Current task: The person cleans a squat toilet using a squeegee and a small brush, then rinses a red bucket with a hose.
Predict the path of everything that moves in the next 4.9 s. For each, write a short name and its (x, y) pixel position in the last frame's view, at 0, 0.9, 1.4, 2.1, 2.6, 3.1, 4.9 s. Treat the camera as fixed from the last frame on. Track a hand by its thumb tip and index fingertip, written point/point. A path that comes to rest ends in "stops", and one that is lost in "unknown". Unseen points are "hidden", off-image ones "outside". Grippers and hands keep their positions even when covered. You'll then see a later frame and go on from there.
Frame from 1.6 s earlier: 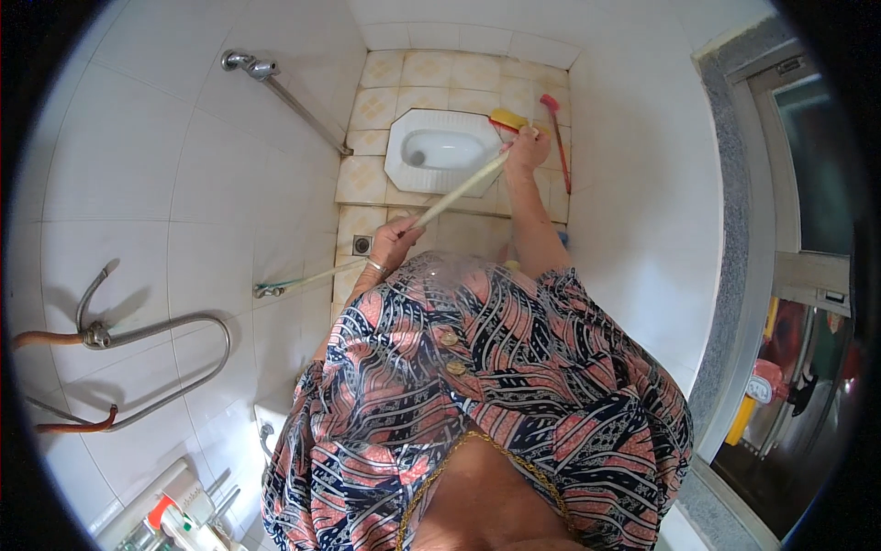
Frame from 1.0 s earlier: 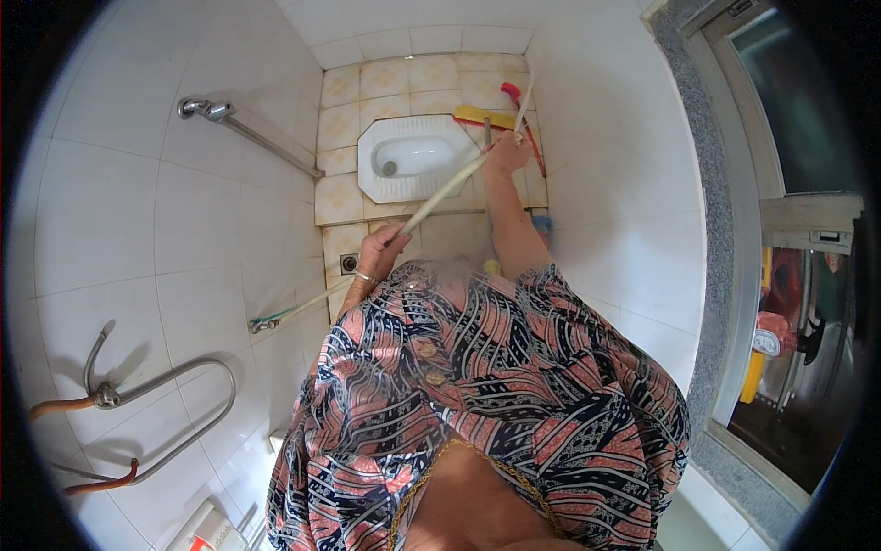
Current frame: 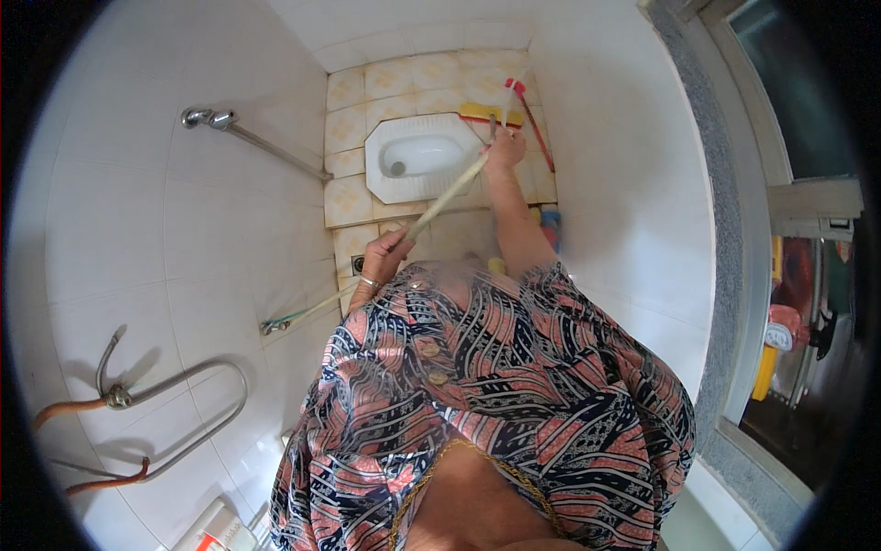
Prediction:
pale yellow water hose: (431, 211) (441, 219) (430, 227) (428, 219) (439, 210) (431, 217) (446, 250)
left hand: (411, 242)/(410, 230) (402, 262)/(404, 251) (401, 256)/(399, 245) (408, 249)/(404, 238) (414, 243)/(414, 229) (409, 246)/(408, 233) (412, 268)/(413, 259)
right hand: (500, 126)/(502, 126) (422, 134)/(414, 126) (411, 131)/(407, 122) (463, 115)/(464, 109) (508, 121)/(515, 118) (500, 128)/(505, 126) (433, 161)/(434, 159)

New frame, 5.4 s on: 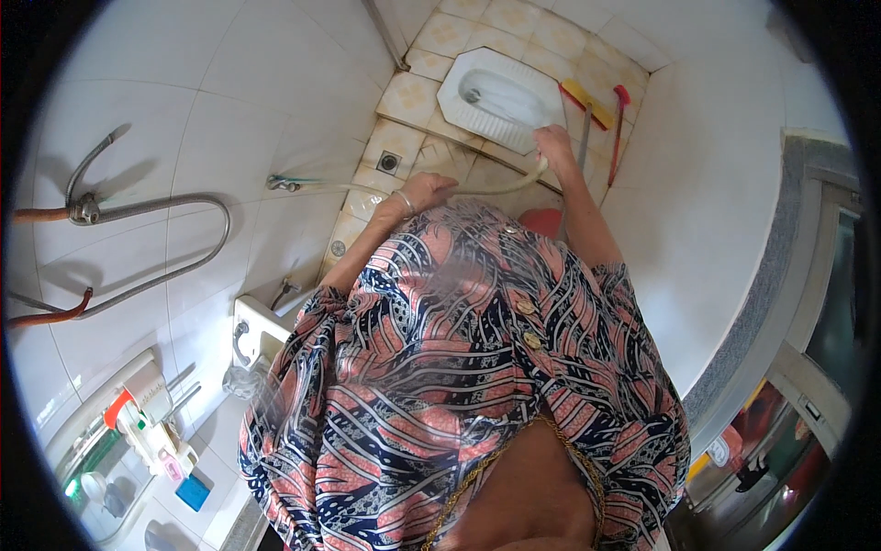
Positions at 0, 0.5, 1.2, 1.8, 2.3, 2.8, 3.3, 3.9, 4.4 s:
pale yellow water hose: (476, 191) (480, 176) (428, 120) (397, 183) stops
yellow long-handled squeegee broom: (584, 146) (584, 146) (584, 146) (603, 190) (651, 188) (653, 169) (609, 184) (626, 184) (610, 159)
small metal tap handle: (274, 182) (274, 182) (274, 182) (274, 182) (305, 162) (292, 174) (292, 174) hidden hidden
left hand: (450, 193)/(455, 182) (452, 185)/(459, 172) (413, 139)/(411, 128) (350, 139)/(338, 139) (345, 181)/(335, 174) (342, 200)/(331, 192) (391, 175)/(388, 157) (465, 204)/(473, 189) (490, 202)/(495, 194)
right hand: (535, 129)/(537, 138) (560, 121)/(562, 123) (557, 127)/(580, 113) (607, 216)/(603, 211) (648, 223)/(649, 225) (638, 207)/(638, 195) (573, 256)/(594, 236) (564, 336)/(593, 301) (563, 234)/(580, 212)

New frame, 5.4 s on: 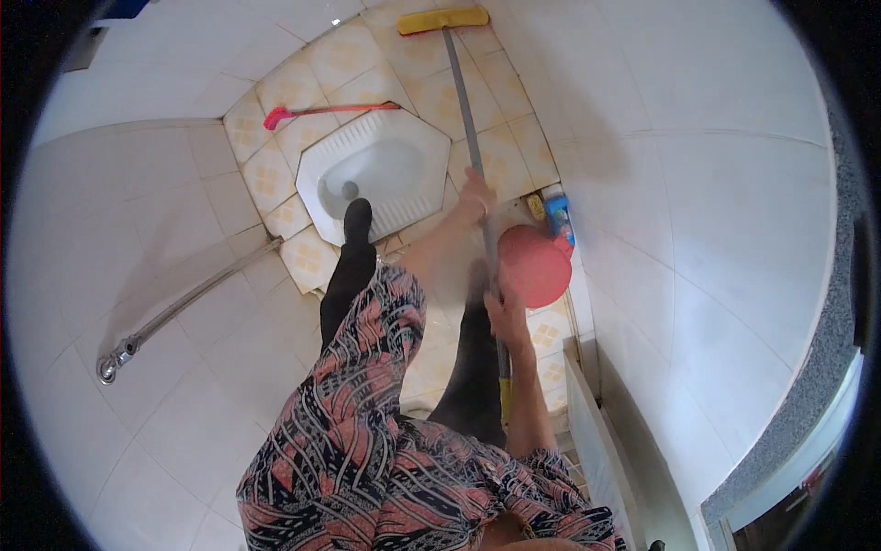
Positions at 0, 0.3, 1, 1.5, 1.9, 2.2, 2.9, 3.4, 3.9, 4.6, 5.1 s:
yellow long-handled squeegee broom: (476, 165) (477, 240) (509, 295) (400, 279) (429, 281) (506, 268) (518, 227) (539, 206) (531, 226) (529, 240) (517, 265)
red toilet brush with pink head: (332, 109) (332, 109) (332, 109) (332, 109) (332, 109) (332, 109) (332, 109) (326, 109) (290, 127) (391, 180) (298, 93)
left hand: (493, 186)/(480, 181) (503, 307)/(479, 282) (537, 321)/(525, 321) (421, 284)/(419, 289) (471, 331)/(462, 333) (444, 314)/(437, 298) (422, 323)/(420, 302) (452, 310)/(446, 281) (452, 295)/(451, 294) (464, 280)/(464, 269) (464, 291)/(466, 282)
right hand: (492, 295)/(503, 261) (492, 420)/(503, 386) (551, 487)/(560, 452) (502, 438)/(494, 409) (519, 460)/(522, 444) (511, 448)/(522, 449) (517, 318)/(521, 314) (400, 124)/(398, 100) (351, 165)/(353, 151) (485, 197)/(468, 179) (354, 98)/(342, 88)

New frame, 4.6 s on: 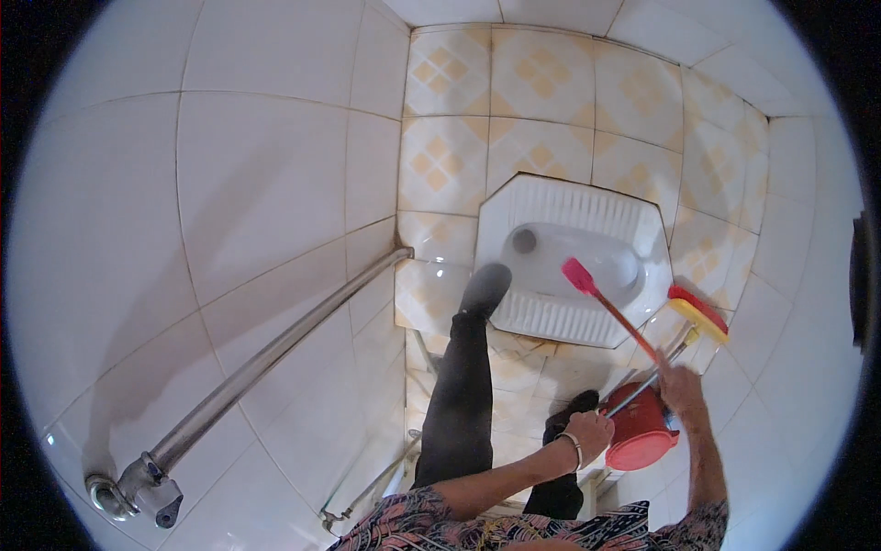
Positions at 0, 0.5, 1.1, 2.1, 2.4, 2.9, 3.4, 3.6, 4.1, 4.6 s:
yellow long-handled squeegee broom: (636, 391) (617, 411) (614, 398) (642, 357) (632, 355) (657, 379) (671, 393) (649, 389) (662, 346) (662, 346)
red toilet brush with pink head: (618, 315) (569, 97) (583, 259) (418, 8) (416, 13) (387, 9) stops
red lidded bucket: (639, 430) (639, 430) (639, 430) (639, 430) (639, 430) (639, 430) (639, 430) (639, 430) (639, 430) (662, 419)
left hand: (597, 435)/(601, 423) (591, 446)/(595, 435) (592, 432)/(589, 429) (624, 394)/(620, 390) (628, 386)/(625, 383) (626, 409)/(622, 406) (608, 444)/(618, 425) (590, 426)/(599, 404) (562, 412)/(579, 389) (545, 396)/(558, 374)
right hand: (662, 373)/(660, 344) (609, 155)/(602, 129) (615, 358)/(614, 327) outside outside (446, 100)/(452, 82) (617, 445)/(619, 444) (603, 446)/(599, 448) (676, 423)/(697, 417) (670, 416)/(678, 396)

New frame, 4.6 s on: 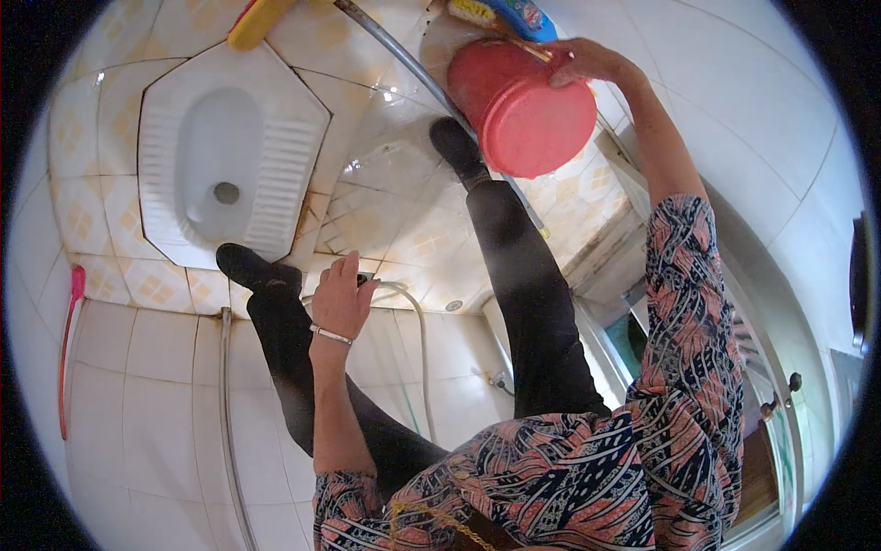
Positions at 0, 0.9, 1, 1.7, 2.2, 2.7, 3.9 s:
red lidded bucket: (529, 113) (448, 148) (432, 156) (303, 162) (300, 134) stops
left hand: (371, 281)/(354, 251) (347, 257)/(334, 237) (339, 254)/(329, 234) (290, 235)/(287, 224) (271, 181)/(268, 178) (259, 181)/(259, 173) (269, 177)/(254, 182)
right hand: (557, 80)/(539, 50) (562, 171)/(567, 177) (548, 180)/(545, 177) (390, 166)/(391, 160) (485, 184)/(499, 140) (308, 115)/(318, 53) (474, 78)/(374, 76)

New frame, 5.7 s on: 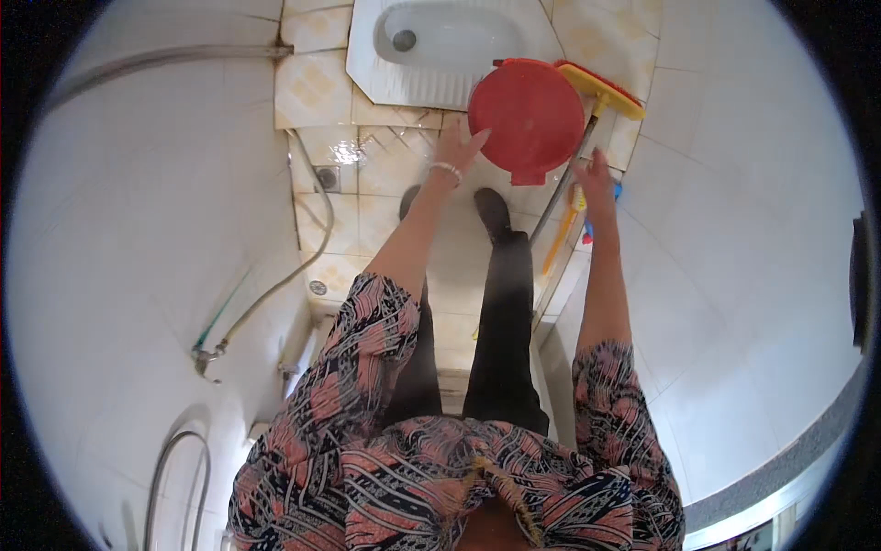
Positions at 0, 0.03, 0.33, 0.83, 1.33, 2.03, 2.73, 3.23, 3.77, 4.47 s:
pale yellow water hose: (322, 248) (322, 248) (322, 248) (322, 248) (322, 248) (314, 278) (351, 202) (340, 320) (343, 251) (346, 263)
red lidded bucket: (526, 117) (531, 120) (487, 136) (383, 208) (369, 182) stops
small metal tap handle: (204, 366) (204, 366) (204, 366) (204, 366) (204, 366) (204, 366) (204, 366) (171, 343) (174, 327) (173, 333)
left hand: (483, 137)/(460, 119) (495, 132)/(470, 114) (458, 149)/(447, 133) (379, 235)/(372, 226) (350, 215)/(330, 208) (320, 272)/(320, 272) (278, 336)/(261, 321) (188, 366)/(178, 344) (179, 348)/(172, 332) (255, 324)/(238, 306)
right hand: (574, 166)/(589, 149) (579, 146)/(594, 131) (537, 129)/(556, 112) (408, 179)/(419, 160) (437, 221)/(440, 197) (312, 213)/(315, 216) (490, 127)/(483, 125) (422, 253)/(419, 246) (432, 236)/(429, 219) (430, 248)/(425, 232)

